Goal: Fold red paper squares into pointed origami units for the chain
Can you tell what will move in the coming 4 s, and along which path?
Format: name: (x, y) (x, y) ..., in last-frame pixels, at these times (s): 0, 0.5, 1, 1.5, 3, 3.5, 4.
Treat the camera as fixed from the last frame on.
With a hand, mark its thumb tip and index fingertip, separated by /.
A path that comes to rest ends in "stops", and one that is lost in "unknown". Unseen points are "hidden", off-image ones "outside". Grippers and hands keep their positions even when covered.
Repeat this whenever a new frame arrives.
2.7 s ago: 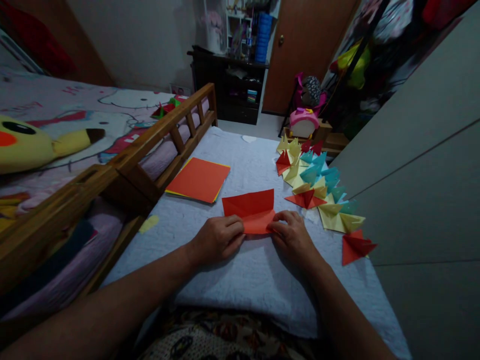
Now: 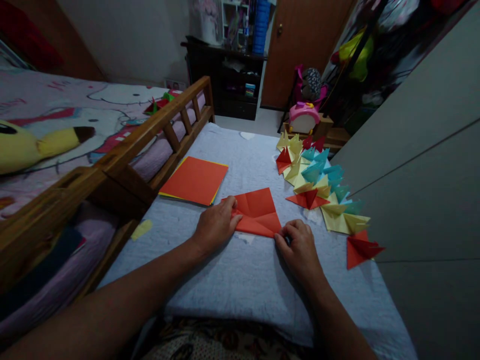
left hand: (238, 215)/(236, 210) (242, 221)/(242, 226) (252, 267)/(254, 231) (253, 271)/(259, 234) stops
right hand: (278, 234)/(279, 239) (278, 234)/(279, 238) (280, 235)/(279, 238) (286, 236)/(284, 236) (260, 272)/(259, 239) (280, 258)/(277, 234) (281, 235)/(280, 235)

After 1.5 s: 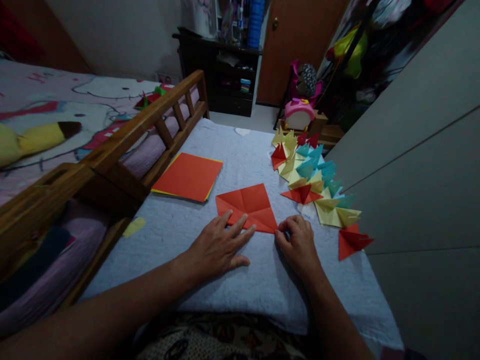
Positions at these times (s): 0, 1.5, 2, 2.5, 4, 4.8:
right hand: (280, 230)/(278, 231) (255, 266)/(254, 234) (274, 252)/(272, 228) (275, 229)/(275, 230) (264, 227)/(273, 226) (278, 237)/(265, 230)

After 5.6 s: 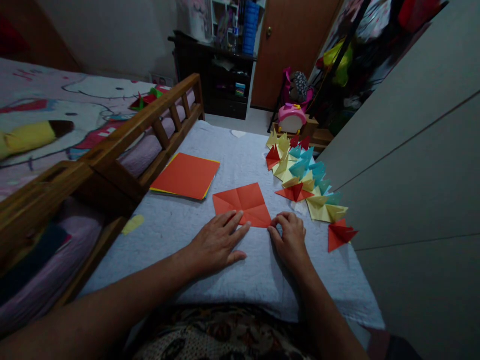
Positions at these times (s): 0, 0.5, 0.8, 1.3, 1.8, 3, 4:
creased red origami paper: (243, 206) (243, 205) (243, 205) (242, 204) (242, 205) (242, 206) (248, 219)
left hand: (243, 255)/(248, 226) (243, 255)/(247, 225) (235, 252)/(238, 224) (219, 252)/(219, 226) (225, 249)/(226, 225) (236, 226)/(248, 208) (228, 225)/(235, 224)
right hand: (272, 226)/(271, 225) (255, 236)/(244, 224) (254, 235)/(244, 227) (231, 242)/(230, 220) (234, 245)/(234, 223) (260, 226)/(259, 227) (260, 234)/(254, 233)

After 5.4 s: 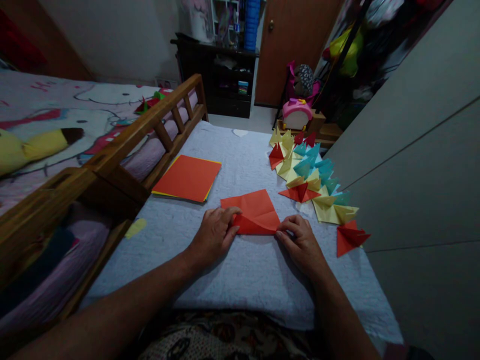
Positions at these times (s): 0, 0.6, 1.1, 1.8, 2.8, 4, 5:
left hand: (235, 226)/(241, 215) (235, 225)/(238, 212) (238, 223)/(241, 224) (238, 221)/(244, 220) (244, 229)/(246, 222) (249, 248)/(254, 233) (248, 249)/(254, 234)

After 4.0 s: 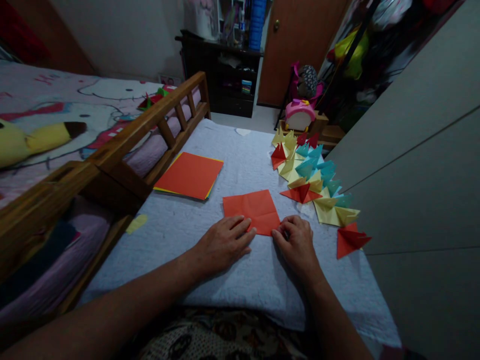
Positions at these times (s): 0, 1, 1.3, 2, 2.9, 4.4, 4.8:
left hand: (249, 247)/(255, 232) (248, 248)/(254, 233) (248, 252)/(256, 235) (248, 249)/(255, 234) (248, 249)/(254, 234) (224, 245)/(231, 233) (221, 241)/(228, 232)
right hand: (274, 231)/(277, 236) (277, 231)/(278, 234) (280, 232)/(279, 231) (285, 236)/(282, 235) (259, 253)/(252, 234) (290, 251)/(287, 243) (271, 233)/(270, 230)

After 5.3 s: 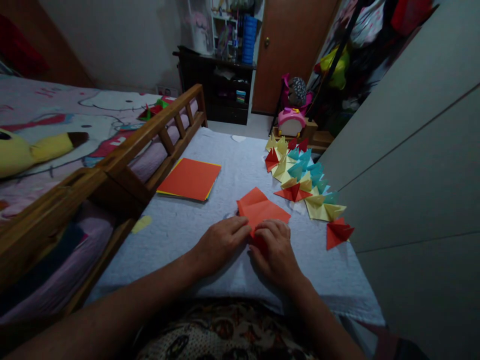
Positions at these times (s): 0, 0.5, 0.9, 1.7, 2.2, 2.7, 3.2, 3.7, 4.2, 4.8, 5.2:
creased red origami paper: (260, 213) (252, 218) (252, 214) stops
left hand: (243, 233)/(252, 231) (232, 226)/(236, 228) (232, 231)/(238, 226) (230, 233)/(239, 231) (224, 232)/(233, 228) (234, 223)/(231, 228) (231, 223)/(235, 217) (232, 220)/(235, 221) (232, 220)/(234, 221) (232, 220)/(234, 221) (237, 224)/(240, 226)
right hand: (255, 244)/(254, 237) (264, 237)/(258, 234) (262, 236)/(258, 234) (268, 232)/(262, 228) (267, 234)/(261, 233) (270, 232)/(268, 233) (272, 230)/(271, 231) stops

